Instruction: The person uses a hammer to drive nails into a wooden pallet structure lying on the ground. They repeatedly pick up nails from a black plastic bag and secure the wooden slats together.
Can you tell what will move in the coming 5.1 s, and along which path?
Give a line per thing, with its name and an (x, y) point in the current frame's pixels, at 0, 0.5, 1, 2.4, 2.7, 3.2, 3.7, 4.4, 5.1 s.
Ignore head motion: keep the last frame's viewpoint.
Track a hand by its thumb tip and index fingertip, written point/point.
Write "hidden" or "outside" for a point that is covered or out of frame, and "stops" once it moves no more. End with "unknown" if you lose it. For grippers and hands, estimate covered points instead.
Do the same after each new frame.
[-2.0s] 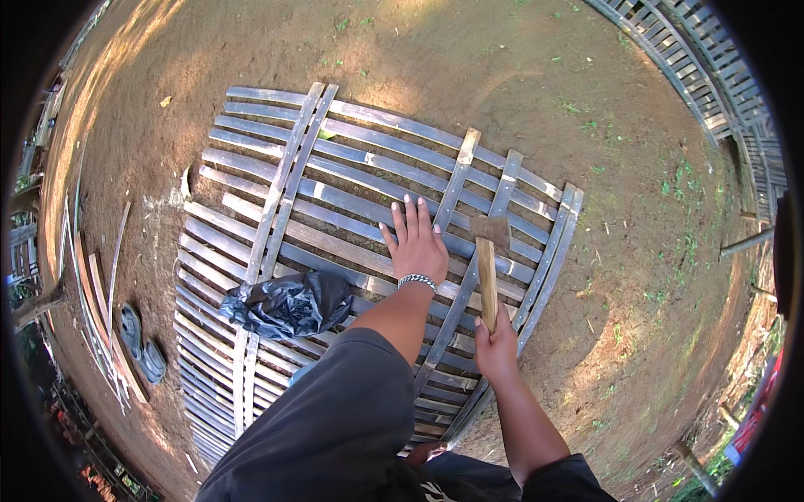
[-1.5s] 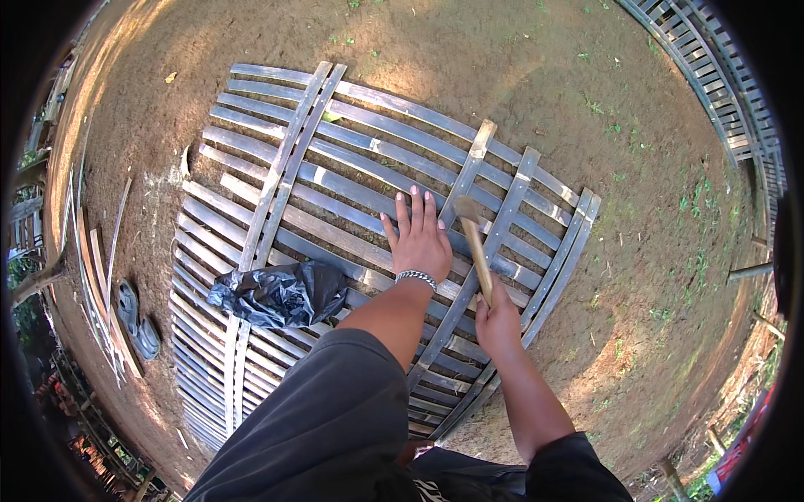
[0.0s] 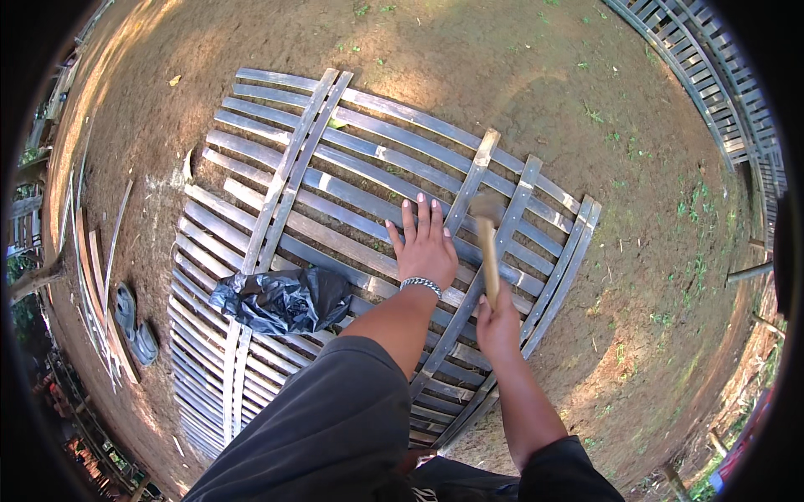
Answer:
wooden-handled hammer: (489, 246) (514, 275) (482, 315) (474, 314) (472, 312) (472, 313) (476, 316) (475, 321) (475, 281)
black plastic bag: (284, 301) (284, 301) (284, 301) (291, 282) (283, 283) (285, 300) stops
small metal nail: hidden hidden hidden hidden hidden (369, 296) (436, 232) (440, 236) (446, 238)
left hand: (445, 233)/(433, 201) (446, 231)/(435, 199) (316, 321)/(316, 312) (281, 290)/(280, 285) (263, 285)/(259, 279) (366, 304)/(367, 291) (437, 236)/(434, 232) (443, 239)/(439, 238) (445, 240)/(443, 240)
right hand: (488, 298)/(498, 278) (485, 322)/(501, 307) (437, 341)/(450, 343) (432, 341)/(442, 342) (430, 340)/(441, 340) (431, 340)/(441, 339) (432, 344)/(443, 342) (432, 352)/(444, 348) (473, 331)/(484, 308)

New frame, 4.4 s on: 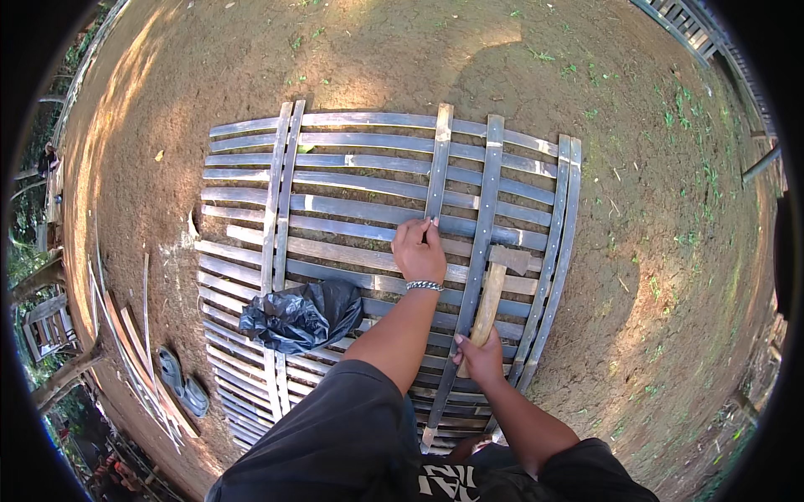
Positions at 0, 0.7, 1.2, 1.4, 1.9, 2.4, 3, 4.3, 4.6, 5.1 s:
wooden-handled hammer: (492, 294) (476, 253) (482, 245) (471, 246) (479, 246) (487, 255) (477, 248) (496, 249) (491, 246) (508, 258)
left hand: (433, 222)/(430, 222) (435, 223)/(433, 224) (436, 224)/(434, 224) (437, 225)/(436, 225) (437, 225)/(435, 223) (441, 224)/(430, 217) (425, 238)/(402, 213) unknown
right hand: (458, 335)/(469, 329) (488, 302)/(493, 277) (497, 290)/(497, 260) (495, 292)/(493, 261) (495, 292)/(494, 262) (495, 308)/(502, 278) (492, 294)/(494, 267) (497, 288)/(494, 264) (494, 287)/(493, 261) (542, 275)/(536, 261)

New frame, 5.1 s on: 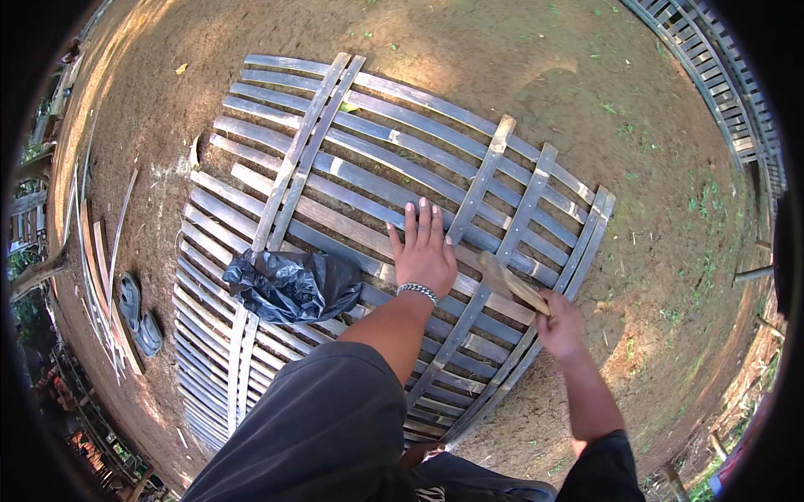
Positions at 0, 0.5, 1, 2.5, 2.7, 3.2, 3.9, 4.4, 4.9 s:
wooden-handled hammer: (515, 284) (503, 255) (503, 253) (545, 296) (514, 254) (532, 309) (488, 259) (498, 297) (498, 293)
right hand: (542, 310)/(541, 295) (551, 248)/(547, 239) (551, 241)/(547, 233) (495, 315)/(506, 294) (495, 307)/(506, 289) (484, 313)/(496, 296) (492, 310)/(502, 297) (456, 321)/(463, 319) (456, 314)/(464, 316)

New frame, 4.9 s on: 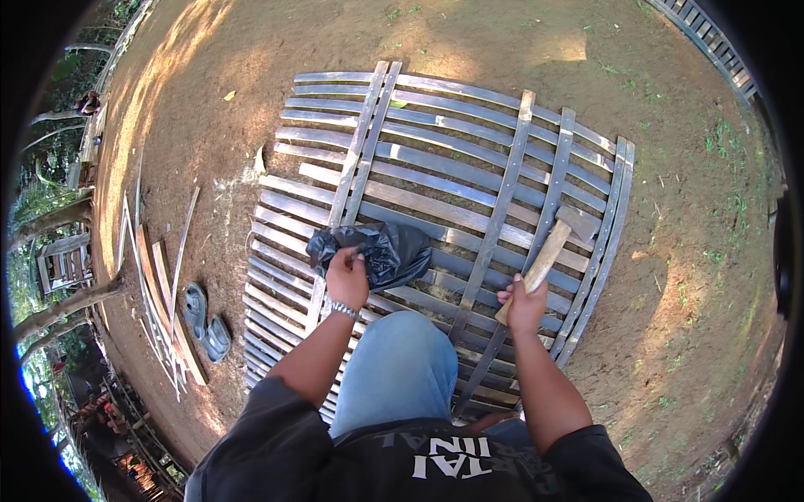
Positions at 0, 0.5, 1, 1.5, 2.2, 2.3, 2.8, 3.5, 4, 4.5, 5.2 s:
wooden-handled hammer: (551, 250) (549, 249) (547, 248) (548, 248) (550, 253) (549, 253) (547, 253) (528, 234) (544, 231) (534, 229) (548, 233)
small metal nail: hidden hidden hidden (433, 244) (497, 206) (499, 207) stops
left hand: (366, 257)/(364, 250) (373, 265)/(373, 258) (362, 253)/(359, 253) (432, 249)/(428, 239) (498, 208)/(494, 206) (499, 209)/(495, 206) (500, 212)/(497, 208) stops
right hand: (517, 274)/(525, 277) (515, 275)/(523, 276) (511, 274)/(519, 275) (511, 275)/(520, 276) (511, 280)/(521, 279) (511, 282)/(521, 280) (528, 299)/(535, 293) (545, 283)/(548, 259) (548, 276)/(551, 250) stops

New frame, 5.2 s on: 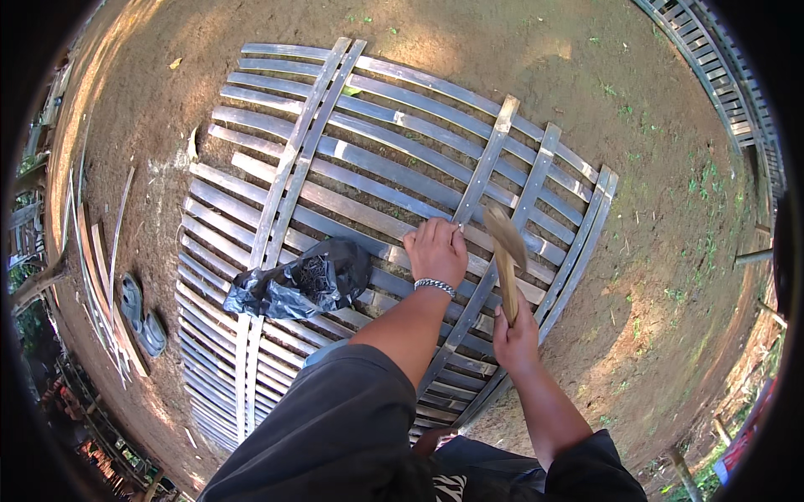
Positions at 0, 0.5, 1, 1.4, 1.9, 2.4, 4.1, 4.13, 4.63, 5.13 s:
wooden-handled hammer: (505, 262) (497, 257) (502, 287) (511, 263) (484, 260) (552, 244) (530, 240) stops
left hand: (458, 233)/(455, 230) (458, 231)/(454, 230) (435, 237)/(420, 206) (435, 237)/(422, 207) (438, 239)/(425, 209) (435, 236)/(421, 206) (467, 234)/(472, 225) stops
right hand: (499, 310)/(509, 285) (498, 311)/(508, 286) (496, 339)/(508, 314) (499, 310)/(505, 282) (500, 308)/(506, 281) (516, 295)/(527, 282) (489, 272)/(504, 269) stops

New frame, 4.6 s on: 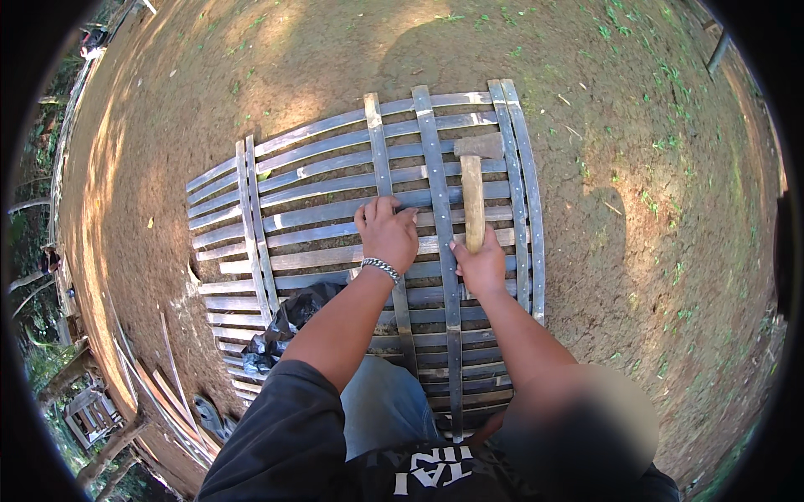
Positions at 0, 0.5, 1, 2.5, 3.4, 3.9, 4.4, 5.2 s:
left hand: (410, 221)/(413, 213) (411, 225)/(415, 215) (409, 218)/(413, 213) (410, 212)/(410, 210) (417, 214)/(417, 212) (421, 206)/(415, 205) (419, 203)/(417, 194) (420, 207)/(416, 196)

